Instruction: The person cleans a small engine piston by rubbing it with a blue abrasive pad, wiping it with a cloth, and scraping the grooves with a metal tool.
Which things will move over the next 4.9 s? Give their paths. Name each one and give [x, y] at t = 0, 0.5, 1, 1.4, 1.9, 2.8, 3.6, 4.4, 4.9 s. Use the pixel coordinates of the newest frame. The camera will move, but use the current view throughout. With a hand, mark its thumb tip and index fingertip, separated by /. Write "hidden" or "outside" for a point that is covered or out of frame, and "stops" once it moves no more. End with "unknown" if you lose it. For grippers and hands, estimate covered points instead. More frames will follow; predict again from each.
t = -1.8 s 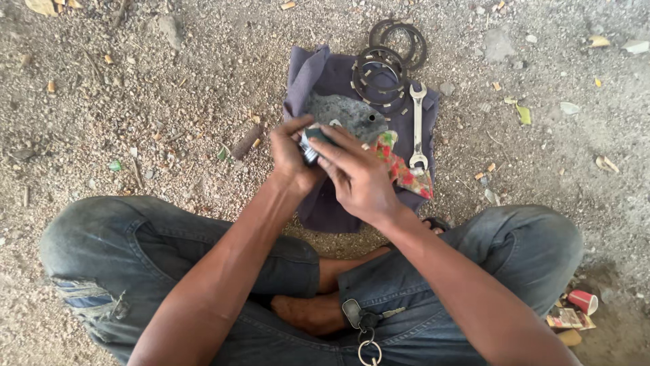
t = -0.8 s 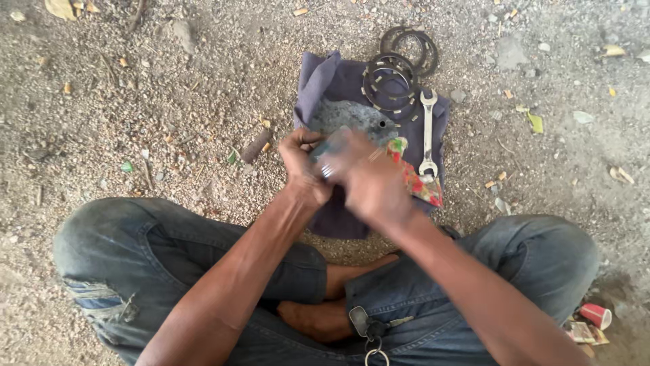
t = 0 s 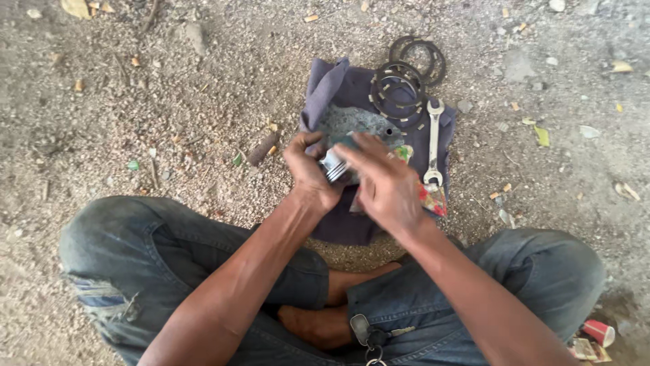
small silver engine piston: [334, 166] [329, 163] [325, 164] [326, 170] [326, 170] [330, 170] [321, 163] stops
blue abrasive pad: [347, 145] [339, 150] [338, 168] [346, 152] [332, 160] [343, 151] [339, 152] [352, 152] [347, 154]
left hand: [316, 136]/[313, 154] [312, 129]/[318, 145] [310, 123]/[313, 149] [307, 127]/[327, 144] [303, 122]/[322, 141] [306, 123]/[322, 143] [299, 129]/[322, 144] [290, 115]/[312, 122] [300, 117]/[322, 140]
right hand: [358, 178]/[334, 160] [361, 168]/[336, 156] [361, 177]/[341, 165] [352, 173]/[331, 163] [358, 173]/[331, 164] [360, 174]/[336, 158] [352, 177]/[330, 158] [380, 166]/[360, 147] [351, 193]/[330, 180]

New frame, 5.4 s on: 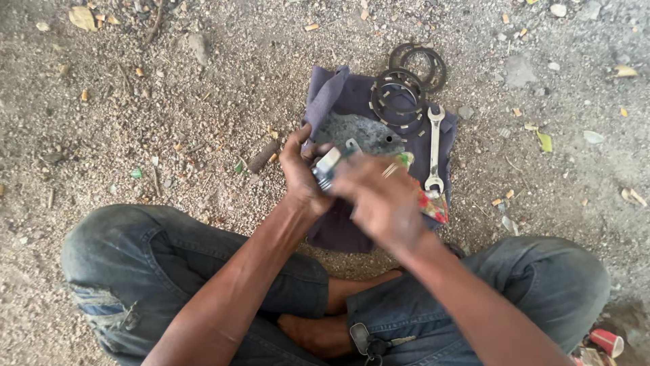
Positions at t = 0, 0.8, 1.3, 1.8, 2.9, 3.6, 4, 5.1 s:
small silver engine piston: [326, 169] [331, 173] [331, 171] [331, 175] [342, 160] [324, 163] stops
blue abrasive pad: [343, 163] hidden hidden [357, 166] hidden [359, 165] [357, 160] [332, 186]
left hand: [303, 127]/[325, 147] [309, 126]/[325, 146] [308, 128]/[329, 147] [310, 128]/[334, 147] [331, 137]/[346, 149] [311, 136]/[328, 139] [306, 138]/[322, 141] [306, 132]/[330, 133]
right hand: [360, 183]/[341, 174] [355, 193]/[343, 192] [366, 192]/[350, 181] [358, 194]/[341, 190] [327, 181]/[345, 144] [354, 184]/[334, 173] [356, 166]/[337, 161] [344, 189]/[333, 167]

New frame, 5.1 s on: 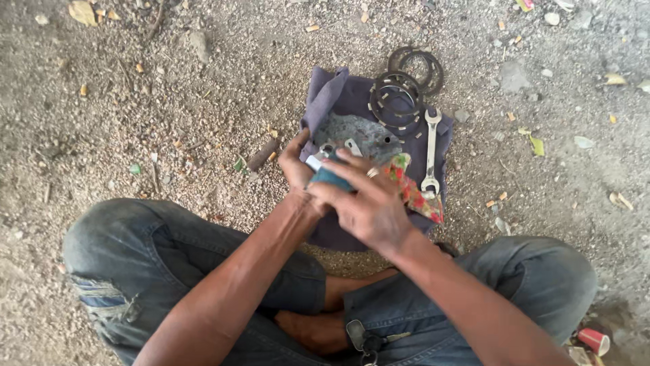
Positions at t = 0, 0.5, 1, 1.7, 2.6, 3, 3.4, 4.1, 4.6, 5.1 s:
small silver engine piston: [321, 161] [321, 158] [324, 158] [343, 157] [328, 163] [330, 165] [332, 167] [338, 174] [336, 178] [332, 179]
blue abrasive pad: [331, 179] [344, 168] [357, 157] [364, 148] [336, 160] [345, 175] [351, 171] [353, 157] [355, 153] [351, 160]
left hand: [305, 128]/[329, 129] [295, 122]/[331, 129] [290, 120]/[333, 131] [320, 115]/[358, 135] [327, 141]/[336, 152] [328, 145]/[339, 155] [331, 149]/[337, 159] [307, 120]/[335, 138] [309, 118]/[327, 159] [313, 116]/[329, 152]
right hand: [342, 182]/[332, 161] [348, 181]/[331, 172] [375, 161]/[367, 146] [340, 175]/[356, 141] [356, 179]/[340, 164] [357, 183]/[336, 172] [352, 177]/[337, 169] [357, 180]/[342, 168] [345, 173]/[341, 160] [346, 177]/[340, 164]

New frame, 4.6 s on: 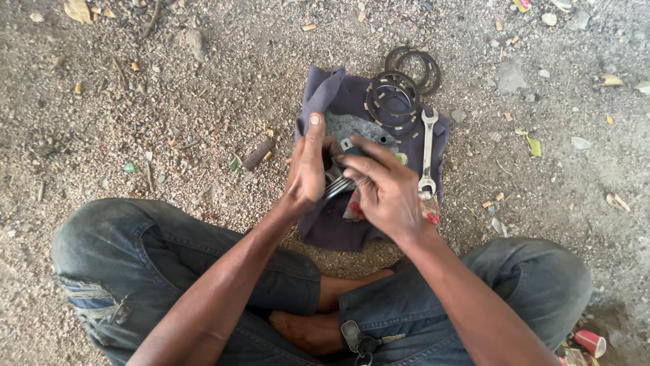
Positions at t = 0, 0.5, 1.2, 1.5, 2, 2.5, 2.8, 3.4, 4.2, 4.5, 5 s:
small silver engine piston: [336, 181] [332, 182] [334, 182] [335, 178] [334, 171] [333, 180] [333, 179] [333, 181] [333, 176] [333, 167] [331, 168]
blue abrasive pad: [355, 157] [351, 163] [348, 159] [350, 157] [351, 168] [344, 163] [341, 161] [354, 170] [350, 176] [349, 179] [361, 160]
left hand: [310, 120]/[327, 162] [314, 118]/[329, 155] [312, 123]/[341, 152] [310, 115]/[329, 156] [306, 114]/[325, 156] [310, 117]/[329, 156] [314, 119]/[333, 160] [305, 116]/[332, 156] [303, 119]/[319, 151] [308, 114]/[331, 148] [301, 112]/[321, 147]
right hand: [345, 177]/[341, 164] [346, 181]/[340, 167] [344, 178]/[341, 166] [342, 179]/[337, 168] [345, 183]/[339, 172] [345, 179]/[341, 169] [342, 183]/[337, 173] [344, 183]/[341, 171] [349, 180]/[343, 166] [348, 190]/[338, 176] [353, 185]/[339, 176]

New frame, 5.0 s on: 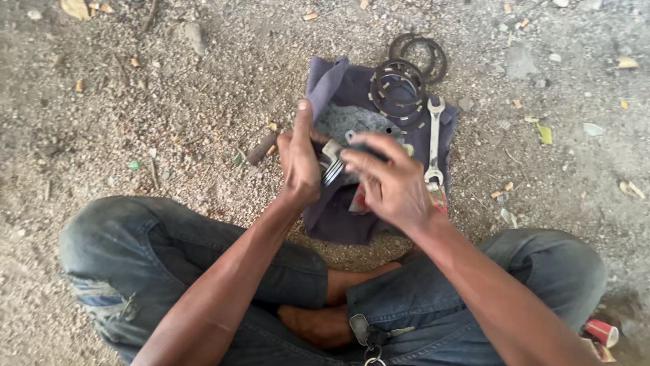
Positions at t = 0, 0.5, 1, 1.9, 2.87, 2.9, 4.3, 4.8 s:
small silver engine piston: [331, 163] [331, 162] [329, 158] [341, 157] [333, 159] [329, 157] [314, 146] [320, 141]
blue abrasive pad: [361, 154] [378, 155] [374, 148] [363, 153] [359, 149] [346, 155] [432, 112] [458, 198]
red floral cloth: [366, 197] [366, 197] [366, 197] [366, 197] [366, 197] [366, 197] [366, 197] [400, 194]
left hand: [299, 106]/[320, 142] [297, 104]/[323, 140] [303, 107]/[334, 131] [330, 118]/[354, 136] [329, 129]/[340, 141] [329, 128]/[341, 140] [305, 108]/[322, 122] [321, 119]/[326, 128]
right hand: [354, 180]/[339, 171] [354, 179]/[339, 172] [365, 150]/[358, 140] [338, 179]/[349, 140] [351, 169]/[337, 164] [350, 172]/[334, 168] [431, 107]/[427, 93] [360, 180]/[378, 156]

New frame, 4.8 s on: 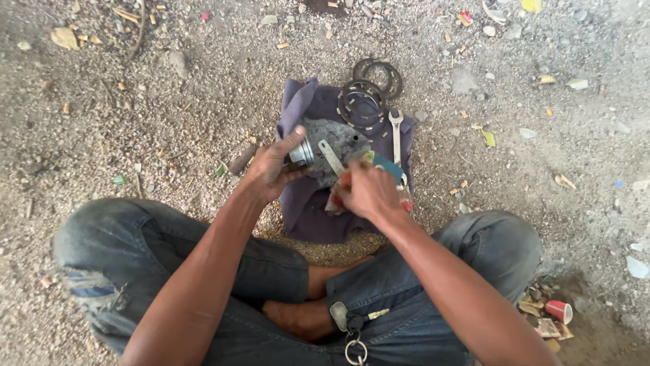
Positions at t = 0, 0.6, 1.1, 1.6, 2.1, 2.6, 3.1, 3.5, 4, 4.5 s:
small silver engine piston: [300, 151] [297, 156] [301, 156] [307, 151] [313, 155] [314, 152] [301, 150] [307, 139] [309, 139] [318, 151]
flat metal scraping blade: [332, 159] [337, 201] [362, 176] [345, 161] [329, 153] [330, 156] [330, 150] stops
red floral cloth: [366, 187] [396, 191] [405, 202] stops
left hand: [300, 132]/[305, 141] [296, 137]/[300, 147] [296, 139]/[302, 149] [311, 154]/[300, 146] [322, 164]/[307, 148] [318, 157]/[301, 150] [318, 160]/[301, 145] [314, 150]/[293, 137] [312, 144]/[310, 144] [315, 152]/[321, 155]
right hand: [337, 187]/[353, 166] [352, 205]/[355, 187] [357, 174]/[351, 168] [347, 172]/[353, 143] [337, 169]/[336, 147] [337, 173]/[333, 150] [338, 170]/[334, 150] [340, 169]/[335, 151] [342, 169]/[335, 153] [347, 166]/[339, 155]

